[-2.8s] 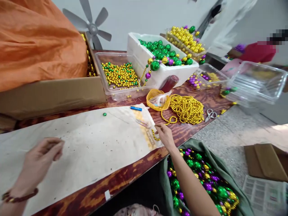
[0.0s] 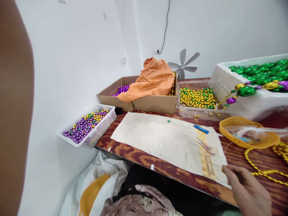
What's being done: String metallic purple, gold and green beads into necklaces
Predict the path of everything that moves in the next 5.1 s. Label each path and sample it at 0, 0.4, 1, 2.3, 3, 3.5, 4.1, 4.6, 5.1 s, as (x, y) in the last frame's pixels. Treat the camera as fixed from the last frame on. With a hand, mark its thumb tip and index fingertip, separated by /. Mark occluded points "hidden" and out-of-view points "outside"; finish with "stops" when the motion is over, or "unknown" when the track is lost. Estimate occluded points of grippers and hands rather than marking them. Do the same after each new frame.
long gold bead strand: (266, 173) (266, 173) (246, 168) (244, 168) (240, 169) (238, 170) (240, 167) (242, 169) (243, 171)
right hand: (224, 169)/(224, 169) (211, 161)/(208, 164) (186, 156)/(185, 159) (200, 157)/(193, 154) (204, 158)/(200, 161) (226, 166)/(222, 166) (201, 158)/(196, 160) (198, 154)/(192, 148) (192, 157)/(190, 151)

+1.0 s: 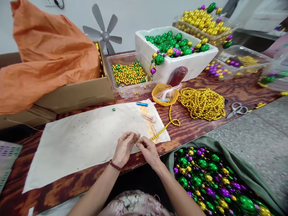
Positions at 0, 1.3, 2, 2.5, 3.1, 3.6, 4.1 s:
left hand: (135, 134)/(134, 135) (145, 137)/(144, 140) (143, 134)/(143, 134) (142, 133)/(140, 137) (143, 132)/(142, 136) (144, 133)/(144, 133) (143, 133)/(143, 136)
right hand: (137, 144)/(138, 147) (147, 137)/(142, 138) (150, 137)/(148, 139) (163, 132)/(161, 132) (148, 137)/(146, 140) (145, 134)/(140, 130) (142, 138)/(140, 132)

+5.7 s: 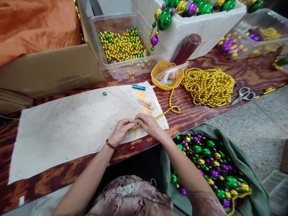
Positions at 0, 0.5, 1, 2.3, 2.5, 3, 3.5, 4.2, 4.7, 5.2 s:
long gold bead strand: (169, 110) (170, 110) (169, 110) (170, 111) (170, 110) (162, 117) (167, 113) (170, 113) (160, 105) (118, 141)
left hand: (137, 124)/(135, 127) (136, 124)/(137, 126) (137, 125)/(138, 128) (141, 125)/(140, 131) (141, 126)/(141, 129) (141, 128)/(140, 132) (138, 124)/(138, 127) (129, 125)/(132, 124) (93, 88)/(88, 97) outside
right hand: (137, 119)/(136, 122) (138, 122)/(135, 123) (139, 123)/(138, 125) (149, 113)/(152, 115) (150, 112)/(153, 114) (168, 106)/(170, 110) (148, 121)/(145, 124) (132, 128)/(129, 127) (173, 109)/(171, 109) (154, 147)/(149, 136)

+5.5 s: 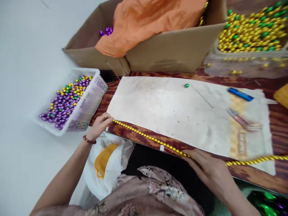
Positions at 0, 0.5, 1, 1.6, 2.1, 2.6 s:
long gold bead strand: (173, 149) (153, 146) (152, 145) (193, 152) (200, 151) (266, 165)
left hand: (114, 118)/(110, 124) (107, 128)/(106, 132) (107, 129)/(106, 133) (106, 128)/(106, 131) (106, 124)/(106, 126) (139, 104)/(138, 98)
right hand: (188, 158)/(183, 152) (164, 150)/(165, 150) (163, 149)/(163, 150) (162, 150)/(162, 149) (165, 148)/(164, 147) (198, 132)/(196, 130)

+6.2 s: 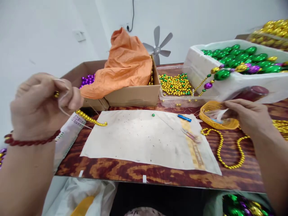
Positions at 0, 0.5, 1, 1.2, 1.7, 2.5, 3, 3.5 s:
short gold bead section: (88, 118) (99, 127) (108, 133) stops
thin white thread: (135, 112) (122, 120) (147, 119) (170, 117) (177, 126) (168, 124) (168, 123) (164, 123)
small pink thread snips: (192, 137) (192, 137) (192, 137) (192, 137) (191, 133) (204, 129) (187, 127) (181, 131)
right hand: (222, 104)/(224, 105) (213, 109)/(211, 112) (191, 115)/(190, 119) (178, 117)/(178, 120) (193, 134)/(195, 136) (200, 126)/(199, 126) (187, 126)/(186, 124) (181, 132)/(181, 130)

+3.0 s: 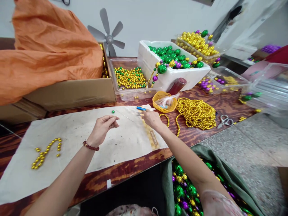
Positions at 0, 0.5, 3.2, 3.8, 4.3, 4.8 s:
thin white thread: (122, 119) (119, 119) (76, 153) (133, 139) (149, 145) (148, 148)
small pink thread snips: (143, 117) (138, 122) (144, 122) stops
left hand: (118, 118)/(118, 120) (109, 117)/(110, 119) unknown
right hand: (143, 117)/(143, 115) (139, 123)/(139, 121) (110, 132)/(113, 134) (163, 130)/(164, 129) (156, 142)/(154, 144) (153, 146)/(150, 149)

